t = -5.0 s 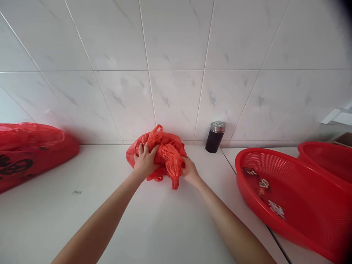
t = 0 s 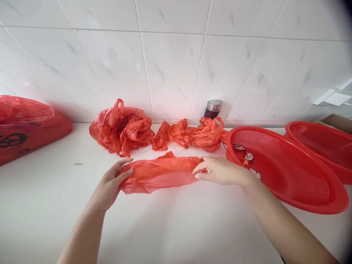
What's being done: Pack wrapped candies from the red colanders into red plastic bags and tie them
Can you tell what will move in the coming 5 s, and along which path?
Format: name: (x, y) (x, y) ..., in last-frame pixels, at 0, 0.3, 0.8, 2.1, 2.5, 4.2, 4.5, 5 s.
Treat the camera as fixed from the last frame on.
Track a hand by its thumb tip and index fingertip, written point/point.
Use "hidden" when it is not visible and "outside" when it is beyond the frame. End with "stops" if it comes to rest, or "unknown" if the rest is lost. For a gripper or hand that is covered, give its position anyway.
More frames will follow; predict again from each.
translucent red plastic bag: (159, 174) (175, 180) (164, 178) (176, 195) (177, 193) (182, 190) stops
handful of red wrapped candies: (249, 158) (249, 158) (249, 158) (249, 158) (249, 158) (238, 157) (238, 153) (234, 146)
left hand: (133, 169)/(132, 160) (153, 169)/(154, 163) (137, 169)/(136, 157) (163, 207)/(173, 195) (162, 204)/(169, 194) unknown
right hand: (199, 172)/(197, 178) (166, 177)/(166, 181) (189, 187)/(190, 184) (207, 209)/(190, 193) (200, 203)/(196, 196) (239, 153)/(239, 156) (234, 152)/(235, 151) (225, 152)/(223, 150)

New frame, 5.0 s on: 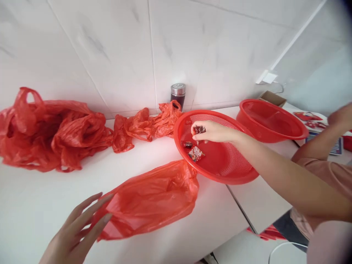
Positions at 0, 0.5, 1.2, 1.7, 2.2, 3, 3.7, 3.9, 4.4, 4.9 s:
translucent red plastic bag: (149, 200) (149, 210) (147, 205) (147, 203) (149, 203) (144, 206) (137, 212) (139, 211) (143, 211) (129, 209)
handful of red wrapped candies: (200, 131) (158, 186) (145, 201) stops
dark wrapped candy: (188, 144) (188, 144) (188, 144) (186, 142) (184, 133) (159, 200) hidden hidden hidden hidden
red and white wrapped candy: (196, 154) (196, 154) (196, 154) (196, 154) (196, 154) (195, 140) (162, 194) stops
red plastic colander: (218, 147) (218, 147) (218, 147) (218, 147) (218, 147) (218, 147) (218, 147) (214, 144) (223, 131) (229, 139)
left hand: (105, 217)/(109, 196) (118, 209)/(113, 187) (113, 203)/(111, 185) (106, 200)/(92, 182) (112, 211)/(110, 211) (104, 208)/(108, 203) (95, 214)/(103, 206) (94, 219)/(99, 217) (100, 212)/(107, 198) (56, 217)/(70, 194)
right hand: (191, 140)/(189, 138) (152, 199)/(143, 184) (188, 141)/(182, 131) (185, 143)/(186, 140) (180, 142)/(181, 135) (194, 145)/(190, 142) (176, 203)/(167, 186) (197, 171)/(185, 160) (208, 151)/(197, 140) (197, 175)/(181, 156)

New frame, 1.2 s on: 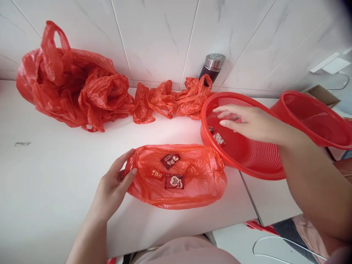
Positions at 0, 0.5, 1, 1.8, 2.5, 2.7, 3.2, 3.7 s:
translucent red plastic bag: (176, 177) (176, 175) (175, 175) (175, 177) (170, 181) (173, 181) (176, 181) (169, 177)
dark wrapped candy: (211, 131) (209, 126) (217, 113) (179, 174) hidden hidden hidden hidden
red and white wrapped candy: (218, 139) (218, 139) (218, 139) (222, 125) (186, 170) stops
red plastic colander: (245, 136) (245, 136) (245, 136) (245, 136) (245, 136) (250, 133) (268, 119) (305, 125)
left hand: (138, 167)/(133, 151) (132, 163)/(117, 144) (136, 174)/(132, 173) (131, 170)/(132, 166) (123, 173)/(128, 168) (123, 177)/(125, 176) (127, 172)/(131, 161) (97, 167)/(105, 149)
right hand: (223, 122)/(215, 111) (207, 126)/(208, 124) (212, 122)/(213, 115) (221, 129)/(215, 125) (201, 182)/(192, 164) (228, 156)/(216, 142) (240, 139)/(229, 124) (224, 160)/(209, 138)

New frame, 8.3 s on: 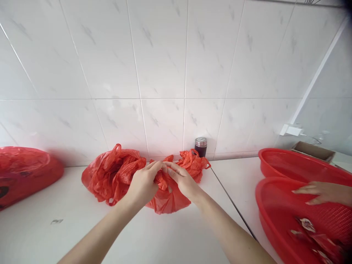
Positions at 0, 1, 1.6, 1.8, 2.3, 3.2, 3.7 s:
translucent red plastic bag: (168, 193) (162, 225) (166, 213) (165, 214) (166, 223) (160, 216) (168, 215)
left hand: (154, 181)/(166, 176) (145, 206)/(149, 213) (155, 196)/(153, 201) (156, 197)/(154, 203) (163, 204)/(165, 205) (141, 205)/(136, 221) (159, 205)/(160, 197)
right hand: (168, 166)/(160, 165) (173, 190)/(167, 192) (178, 186)/(175, 187) (177, 188)/(175, 189) (173, 201)/(173, 195) (188, 185)/(190, 193) (190, 185)/(190, 192)

